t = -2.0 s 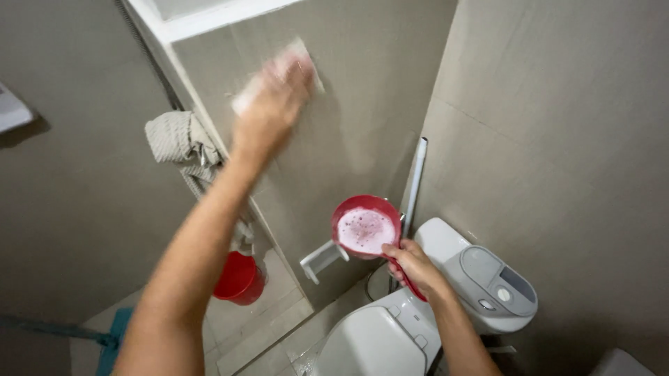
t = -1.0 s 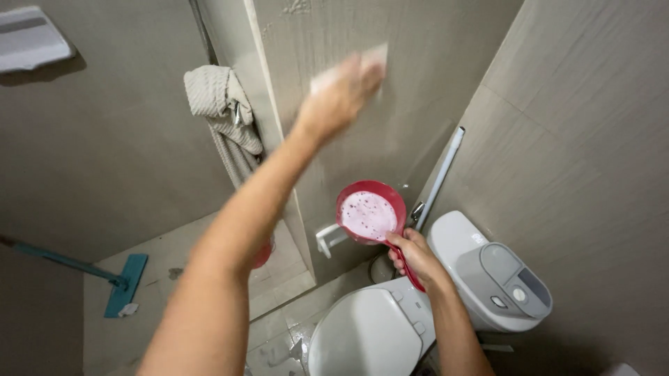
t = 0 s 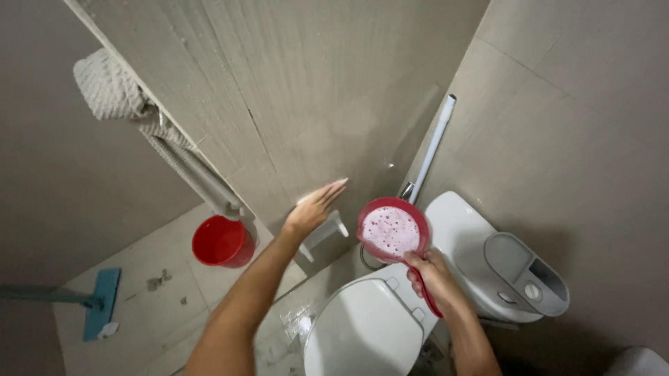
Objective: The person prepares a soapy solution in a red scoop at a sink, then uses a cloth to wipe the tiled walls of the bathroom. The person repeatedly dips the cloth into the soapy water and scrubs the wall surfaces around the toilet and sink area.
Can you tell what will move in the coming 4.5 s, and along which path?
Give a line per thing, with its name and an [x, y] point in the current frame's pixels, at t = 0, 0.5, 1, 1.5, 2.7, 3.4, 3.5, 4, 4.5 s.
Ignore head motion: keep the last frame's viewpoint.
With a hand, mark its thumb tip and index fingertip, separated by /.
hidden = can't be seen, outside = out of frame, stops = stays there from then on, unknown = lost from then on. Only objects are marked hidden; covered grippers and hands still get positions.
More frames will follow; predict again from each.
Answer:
red plastic scoop: [393, 232] [392, 235] [389, 244] [392, 248] [407, 256] [406, 263] [406, 263] [409, 266] [389, 261]
small pale cleaning cloth: [320, 194] [336, 153] [289, 165] [304, 222] [328, 201] [340, 207] [340, 211] [320, 227] [292, 249]
left hand: [325, 213]/[334, 192] [343, 172]/[357, 147] [298, 186]/[318, 163] [302, 239]/[318, 222] [327, 218]/[347, 200] [342, 231]/[339, 223] [353, 236]/[343, 236] [341, 236]/[344, 227] [308, 278]/[313, 249]
right hand: [407, 253]/[410, 260] [409, 259]/[413, 266] [406, 269]/[408, 276] [411, 272]/[412, 280] [422, 287]/[422, 294] [422, 295]/[422, 300] [421, 296]/[421, 302] [421, 298]/[421, 304] [402, 290]/[401, 291]

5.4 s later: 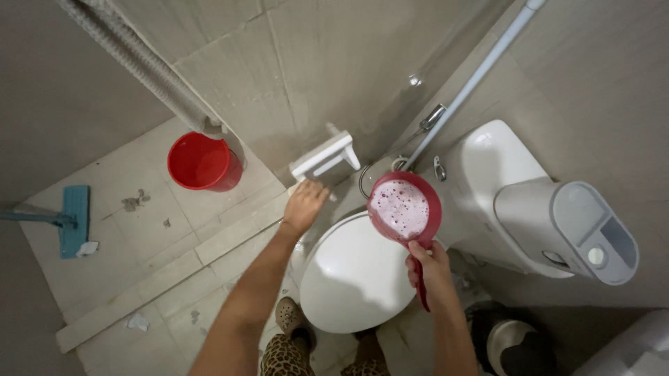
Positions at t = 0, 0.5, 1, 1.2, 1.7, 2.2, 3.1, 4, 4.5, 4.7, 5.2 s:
red plastic scoop: [405, 209] [407, 207] [407, 205] [406, 201] [400, 199] [400, 206] [393, 200] [345, 196] [375, 192] [415, 205] [556, 300]
small pale cleaning cloth: [311, 191] [336, 187] [332, 161] [330, 163] [342, 155] [352, 174] [304, 176] [344, 202] outside stops
left hand: [317, 198]/[327, 188] [323, 191]/[327, 180] [322, 157]/[326, 145] [336, 153]/[325, 150] [358, 160]/[333, 143] [349, 175]/[346, 158] [307, 172]/[316, 169] [336, 220]/[350, 196] [339, 201]/[336, 184] [385, 218]/[381, 187] [543, 326]/[551, 295]
right hand: [413, 242]/[415, 246] [417, 241]/[419, 245] [416, 237]/[417, 240] [415, 233]/[415, 237] [411, 234]/[412, 238] [412, 239]/[413, 242] [405, 232]/[406, 238] [367, 225]/[371, 221] [391, 225]/[396, 230] [428, 243]/[428, 247] [560, 346]/[556, 348]

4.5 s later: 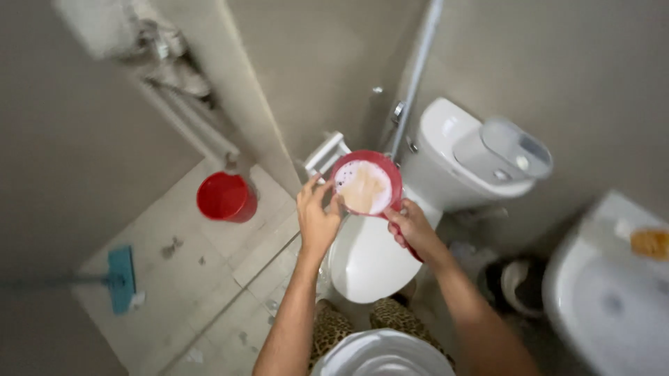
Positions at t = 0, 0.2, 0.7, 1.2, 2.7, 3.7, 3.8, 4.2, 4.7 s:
red plastic scoop: [366, 185] [401, 189] [535, 245] [629, 332] outside outside stops
left hand: [336, 197]/[331, 183] [378, 203]/[369, 177] [530, 266]/[530, 238] [620, 350]/[613, 321] outside outside outside [631, 339]/[634, 332] [668, 339]/[656, 340]
right hand: [385, 209]/[391, 214] [419, 218]/[420, 222] [553, 284]/[551, 288] outside outside [643, 311]/[647, 307] [634, 307]/[630, 316] [665, 317]/[658, 316] outside

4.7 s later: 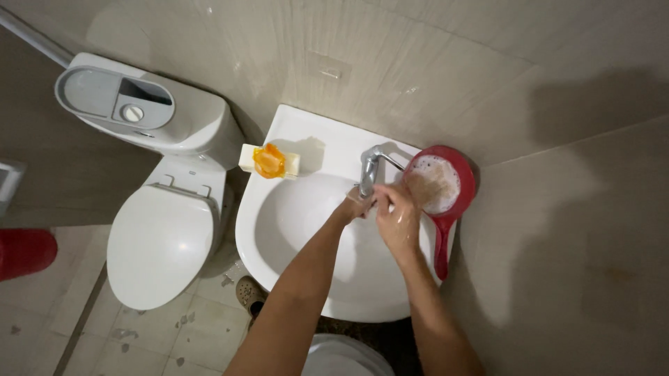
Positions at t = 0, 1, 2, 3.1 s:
left hand: [378, 196]/[375, 200] [386, 186]/[386, 169] [332, 245]/[332, 211] [145, 311]/[117, 295]
right hand: [381, 195]/[377, 185] [392, 203]/[391, 196] [339, 251]/[340, 212] [184, 269]/[176, 261]

